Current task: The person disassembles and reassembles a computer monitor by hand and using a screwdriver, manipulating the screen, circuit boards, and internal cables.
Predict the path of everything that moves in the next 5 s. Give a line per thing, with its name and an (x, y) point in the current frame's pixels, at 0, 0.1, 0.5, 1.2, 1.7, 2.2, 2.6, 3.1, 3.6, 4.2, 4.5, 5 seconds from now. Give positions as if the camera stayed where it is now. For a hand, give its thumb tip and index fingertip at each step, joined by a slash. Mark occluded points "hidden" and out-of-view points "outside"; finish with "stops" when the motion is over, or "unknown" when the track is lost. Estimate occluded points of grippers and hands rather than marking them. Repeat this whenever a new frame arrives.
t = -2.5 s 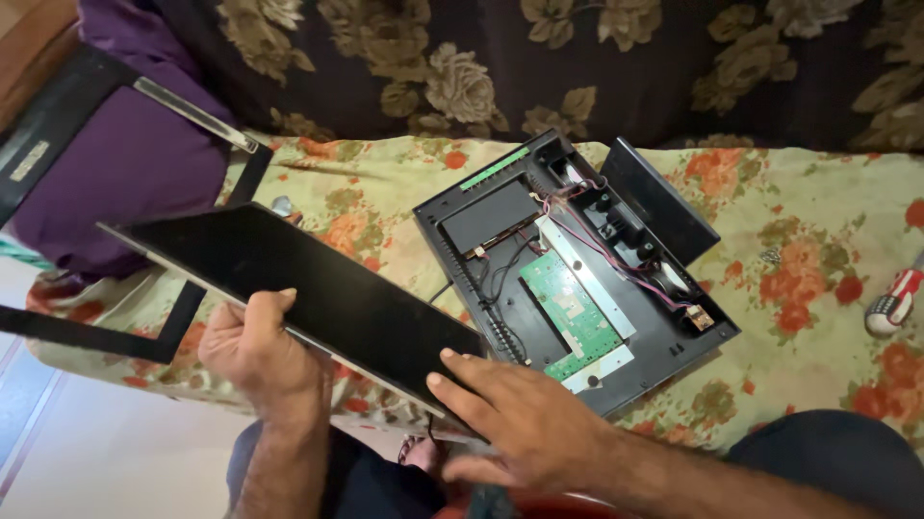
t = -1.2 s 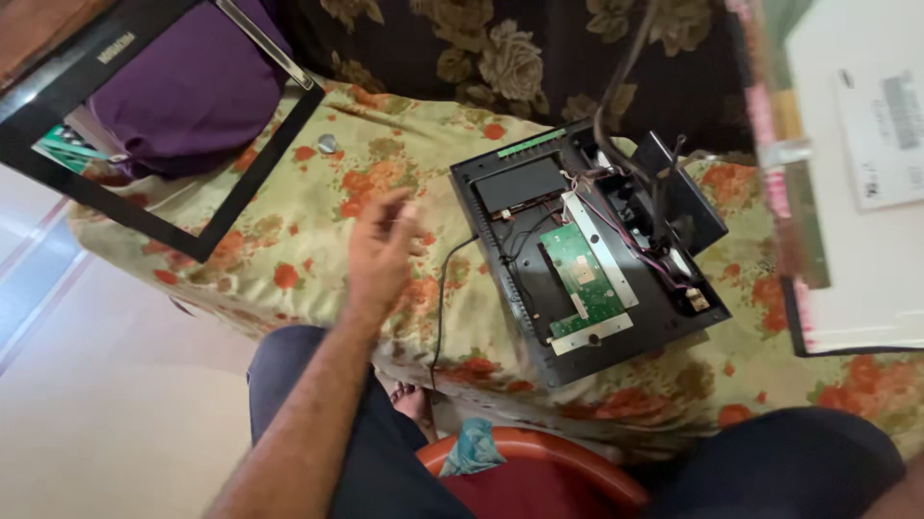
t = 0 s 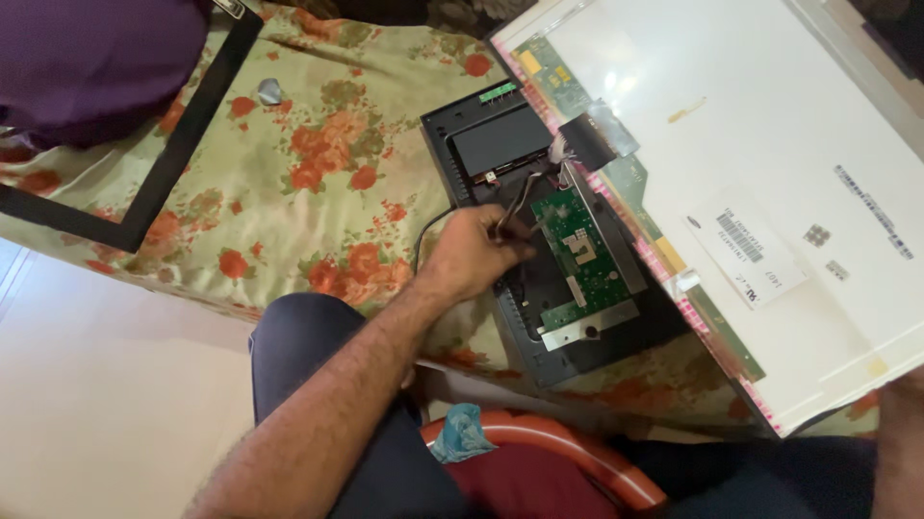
LCD screen panel: (729, 195) (704, 195) (672, 192) (679, 197) (700, 185) (649, 180) (605, 189) (621, 189) (636, 187) (557, 190) (545, 185) (569, 201)
black-sleeved display cable: (517, 202) (516, 201) (515, 192) (515, 172) (530, 179) (561, 185) hidden hidden hidden hidden hidden hidden
left hand: (526, 253)/(521, 243) (527, 262)/(521, 249) (527, 241)/(534, 226) (514, 203)/(507, 166) (523, 209)/(523, 189) (534, 222)/(548, 193) (528, 203)/(539, 191) (549, 185)/(559, 175) (550, 186)/(556, 171) (482, 181)/(496, 167) (471, 175)/(483, 155) (492, 185)/(502, 170)
right hand: (921, 276)/(862, 264) (913, 259)/(851, 248) (860, 248)/(800, 217) (830, 246)/(799, 211) (826, 266)/(792, 240) (735, 383)/(745, 331) (628, 359)/(624, 327) (598, 345)/(580, 312) (592, 349)/(569, 311) (755, 192)/(769, 162) (708, 167)/(717, 121) (699, 166)/(705, 108)

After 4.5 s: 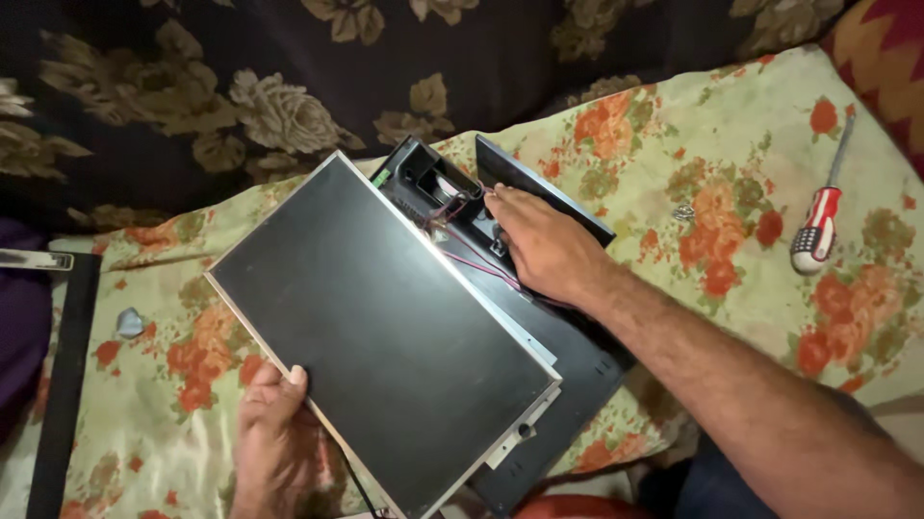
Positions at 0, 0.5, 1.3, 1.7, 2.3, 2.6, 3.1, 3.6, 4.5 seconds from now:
LCD screen panel: (381, 332) (416, 327) (373, 319) (352, 333) (343, 328) (319, 338) (363, 321) (435, 298) (472, 296)
left hand: (300, 373)/(310, 341) (330, 364)/(341, 337) (291, 372)/(301, 340) (268, 385)/(280, 351) (250, 381)/(262, 340) (234, 384)/(249, 340) (281, 368)/(289, 329) (351, 337)/(357, 319) (398, 326)/(400, 309)
right hand: (507, 239)/(490, 201) (504, 238)/(478, 193) (514, 202)/(484, 175) (496, 186)/(497, 183) (446, 191)/(440, 189) (440, 225)/(435, 221) (440, 281)/(427, 268) (553, 172)/(546, 170) (620, 276)/(603, 266)

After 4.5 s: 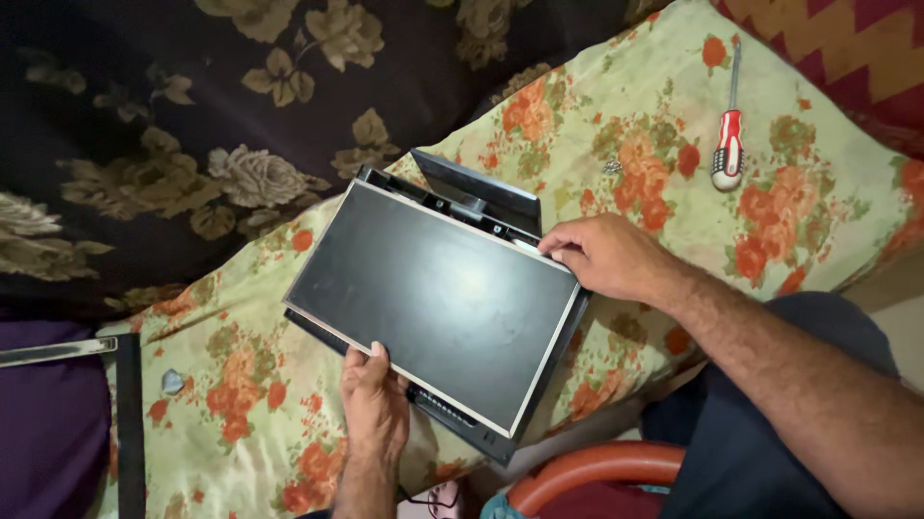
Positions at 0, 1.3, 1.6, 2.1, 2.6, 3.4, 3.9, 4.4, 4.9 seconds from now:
LCD screen panel: (436, 303) (465, 302) (461, 303) (457, 311) (440, 319) stops
left hand: (379, 345)/(378, 329) (388, 347)/(390, 331) (388, 346)/(394, 327) (394, 360)/(386, 341) (389, 376)/(349, 361) (401, 377)/(359, 361) (406, 377)/(371, 366) stops
right hand: (560, 253)/(545, 248) (543, 251)/(550, 246) (539, 253)/(544, 248) (531, 271)/(534, 253) (518, 292)/(519, 259) (506, 293)/(512, 264) stops

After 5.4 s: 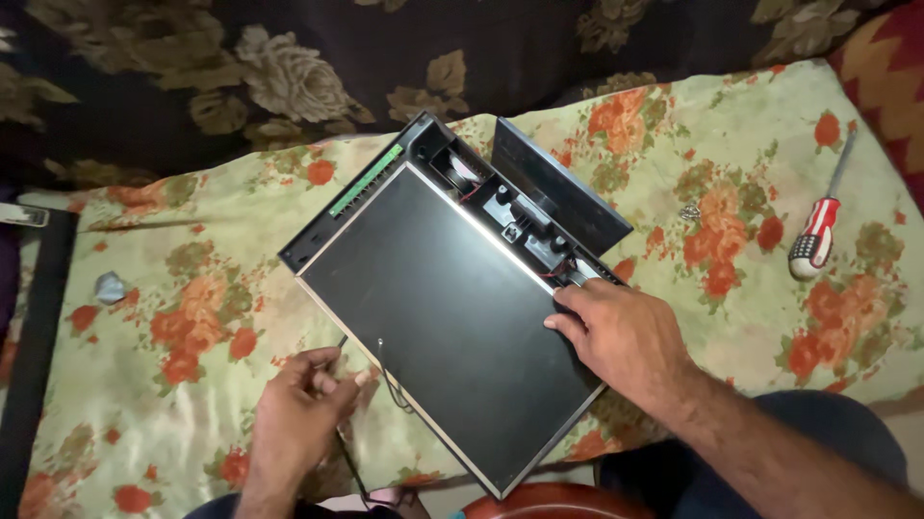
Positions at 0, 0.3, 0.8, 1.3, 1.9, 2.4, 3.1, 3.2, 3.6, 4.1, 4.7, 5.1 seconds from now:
LCD screen panel: (455, 324) (456, 328) (457, 336) (467, 319) (506, 231) (512, 254) (567, 204) (566, 206) (547, 207) (534, 206) (536, 222) (506, 252)
black-sleeved display cable: hidden hidden hidden hidden (408, 332) (383, 354) (392, 336) (392, 336) (391, 333) (388, 330) (396, 327) (398, 358)
left hand: (356, 381)/(336, 357) (371, 395)/(355, 378) (388, 389)/(378, 396) (377, 393)/(382, 386) (369, 420)/(358, 407) (390, 429)/(363, 405) (359, 424)/(372, 400) (358, 426)/(372, 404) (353, 421)/(361, 394) (353, 410)/(356, 389) (357, 402)/(356, 396) (381, 404)/(368, 381)
right hand: (548, 324)/(561, 302) (546, 325)/(559, 301) (544, 329)/(557, 289) (546, 314)/(547, 306) (614, 264)/(603, 272) (616, 260)/(606, 262) (641, 222)/(637, 226) (643, 218)/(638, 223) (628, 216)/(622, 226) (616, 216)/(609, 225) (624, 219)/(612, 218) (606, 285)/(590, 279)

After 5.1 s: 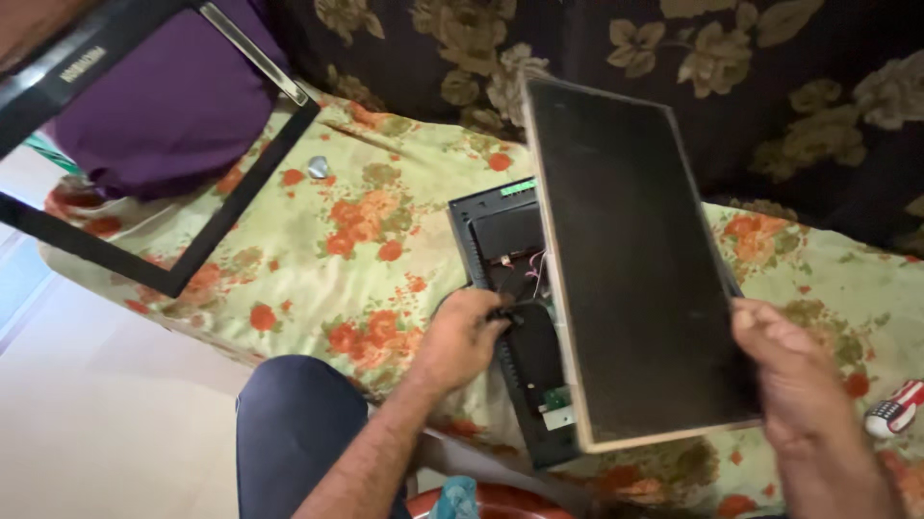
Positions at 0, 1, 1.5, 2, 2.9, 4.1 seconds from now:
LCD screen panel: (638, 267) (377, 249) (376, 243) (366, 232) stops
red and white screwdriver: (904, 402) (904, 402) (904, 402) (915, 374) (796, 166) (650, 268)
black-sleeved display cable: (520, 303) (504, 240) (504, 240) (497, 229) (496, 219) (506, 220)
left hand: (501, 325)/(502, 301) (323, 262)/(296, 260) (331, 267)/(301, 263) (539, 271)/(539, 251) (527, 287)/(545, 274) (516, 274)/(529, 262)
right hand: (736, 310)/(717, 306) (422, 298)/(435, 293) (824, 292)/(840, 284) outside (770, 313)/(782, 302) (635, 271)/(715, 227)

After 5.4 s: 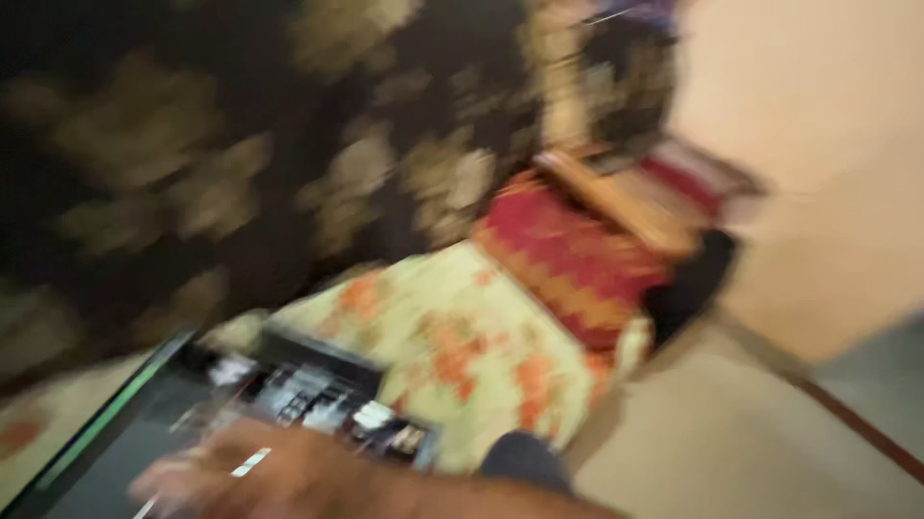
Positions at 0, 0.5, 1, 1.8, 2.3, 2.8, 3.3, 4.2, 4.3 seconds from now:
red and white screwdriver: (231, 473) hidden hidden outside outside outside outside outside outside

